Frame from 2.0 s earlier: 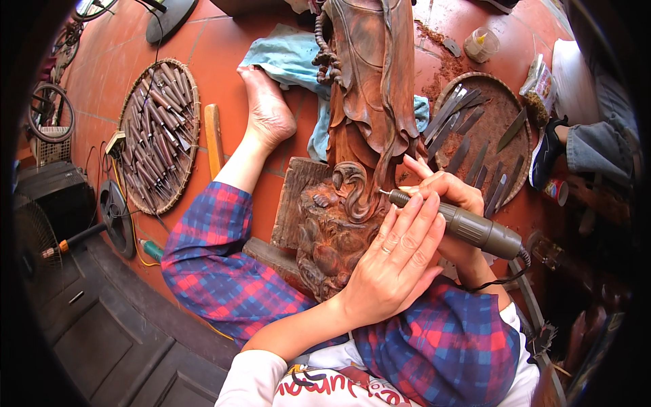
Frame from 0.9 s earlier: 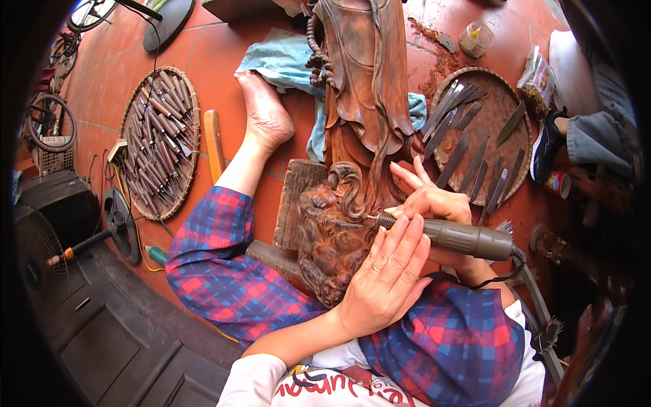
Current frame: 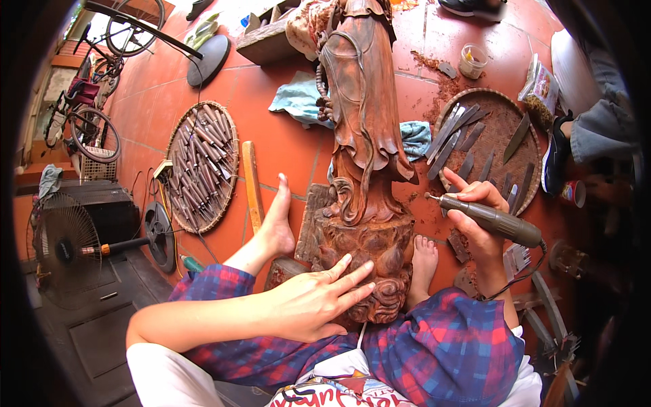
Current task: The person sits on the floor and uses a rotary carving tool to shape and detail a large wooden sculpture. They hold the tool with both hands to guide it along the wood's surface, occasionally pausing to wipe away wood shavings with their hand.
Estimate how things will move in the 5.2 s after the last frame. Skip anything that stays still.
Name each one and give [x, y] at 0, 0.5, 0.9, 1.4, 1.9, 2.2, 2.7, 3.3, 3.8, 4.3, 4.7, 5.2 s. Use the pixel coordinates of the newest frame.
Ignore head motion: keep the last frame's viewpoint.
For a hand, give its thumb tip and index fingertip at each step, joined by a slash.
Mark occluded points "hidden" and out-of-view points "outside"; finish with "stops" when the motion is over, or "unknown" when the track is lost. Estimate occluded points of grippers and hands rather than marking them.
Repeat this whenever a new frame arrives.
grey-green rotary carving tool: [488, 219] [494, 204] [489, 339] [455, 330] [441, 181] [445, 202] [421, 238] [378, 293] [367, 263] [368, 264] [368, 263] [363, 267]
small metal carving bit: [432, 196] [452, 155] hidden hidden hidden hidden hidden hidden [337, 178] [349, 184] [341, 186] [337, 190]
left hand: [340, 332]/[369, 283] [474, 224]/[483, 234] [486, 339]/[476, 338] [447, 303]/[457, 294] [410, 155]/[436, 137] [428, 179]/[453, 168] [407, 214]/[418, 194] [379, 322]/[378, 299] [382, 288]/[348, 271] [392, 298]/[366, 271] [389, 302]/[364, 269] [389, 301]/[360, 264]
right hand: [452, 213]/[462, 202] [457, 185]/[475, 169] [471, 313]/[495, 300] [443, 395]/[446, 396] [417, 385]/[420, 388] [410, 377]/[412, 383] [449, 381]/[451, 386] [356, 328]/[375, 303] [354, 293]/[379, 283] [355, 301]/[378, 285] [361, 297]/[388, 283] [351, 298]/[381, 285]

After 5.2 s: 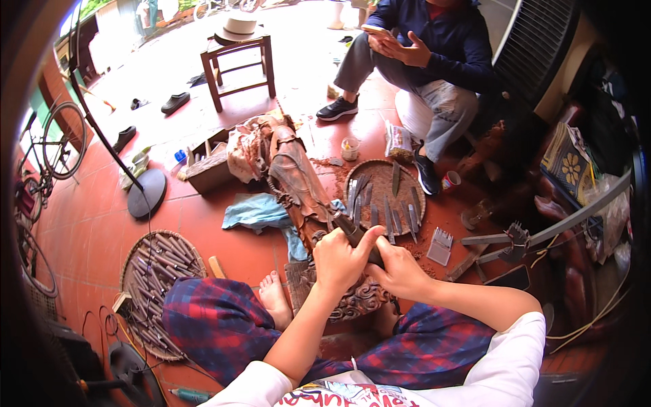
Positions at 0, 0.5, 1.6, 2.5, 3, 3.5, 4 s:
grey-green rotary carving tool: [360, 240] [362, 242] [358, 267] [399, 283] [385, 284] stops
small metal carving bit: [332, 211] [331, 211] [333, 234] [423, 256] [560, 183] [524, 223] hidden
left hand: [381, 229]/[356, 247] [384, 232]/[353, 253] [382, 259]/[370, 270] [417, 287]/[408, 292] [404, 280]/[396, 283] stops
right hand: [364, 266]/[373, 249] [361, 276]/[373, 250] [355, 307]/[368, 304] [432, 257]/[423, 250] [566, 193]/[566, 186] [522, 228]/[524, 227] [524, 239]/[530, 230]

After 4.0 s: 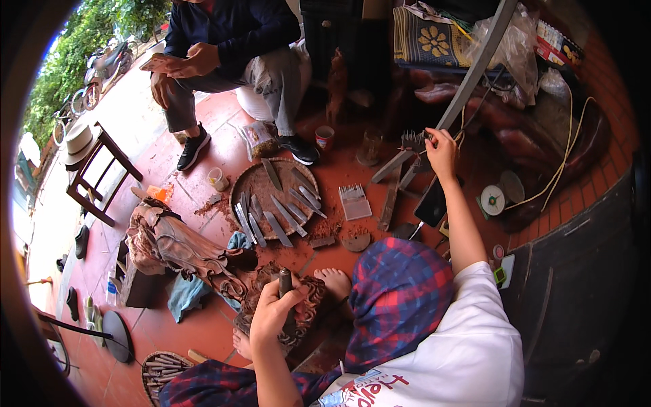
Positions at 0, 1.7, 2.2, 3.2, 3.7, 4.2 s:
grey-green rotary carving tool: [288, 302] [258, 296] [276, 294] [268, 299] [295, 294] [292, 289]
small metal carving bit: hidden [263, 262] [275, 249] [267, 275] [304, 269] [313, 275]
left hand: [304, 288]/[299, 292] [255, 267]/[266, 276] [283, 263]/[288, 256] [260, 277]/[271, 285] [295, 273]/[302, 283] [298, 268]/[299, 282]
right hand: [428, 141]/[428, 128] [266, 235]/[259, 242] [282, 248]/[280, 242] [259, 272]/[264, 272] [308, 269]/[312, 271] [323, 276]/[324, 275]

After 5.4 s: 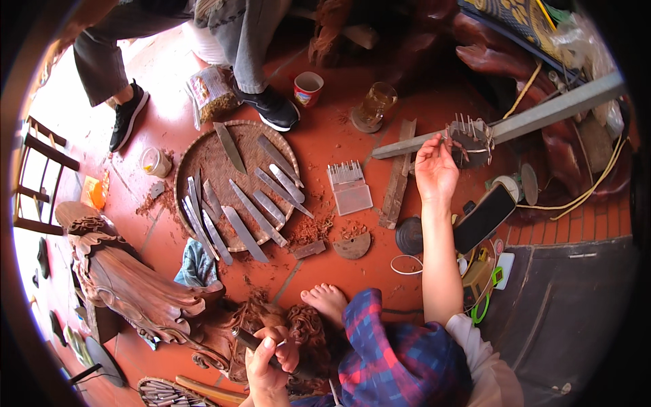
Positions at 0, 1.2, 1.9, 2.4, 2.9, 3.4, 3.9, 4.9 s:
grey-green rotary carving tool: [267, 352] [263, 352] [274, 354] [276, 353] [273, 356] [274, 353] [273, 351] [298, 348]
small metal carving bit: [281, 343] [278, 342] [283, 337] [284, 337] [286, 343] [286, 339] [282, 335] [309, 327]
left hand: [267, 338]/[273, 351] [263, 337]/[268, 350] [264, 331]/[270, 344] [271, 334]/[275, 347] [271, 339]/[274, 355] [269, 336]/[276, 348] [267, 334]/[276, 339] [295, 324]/[304, 340]
right hand: [443, 143]/[445, 128] [403, 172]/[393, 168] [483, 144]/[487, 140] [389, 192]/[392, 190] [314, 178]/[308, 174] [302, 176]/[301, 169] [389, 163]/[394, 162] [335, 325]/[318, 312]

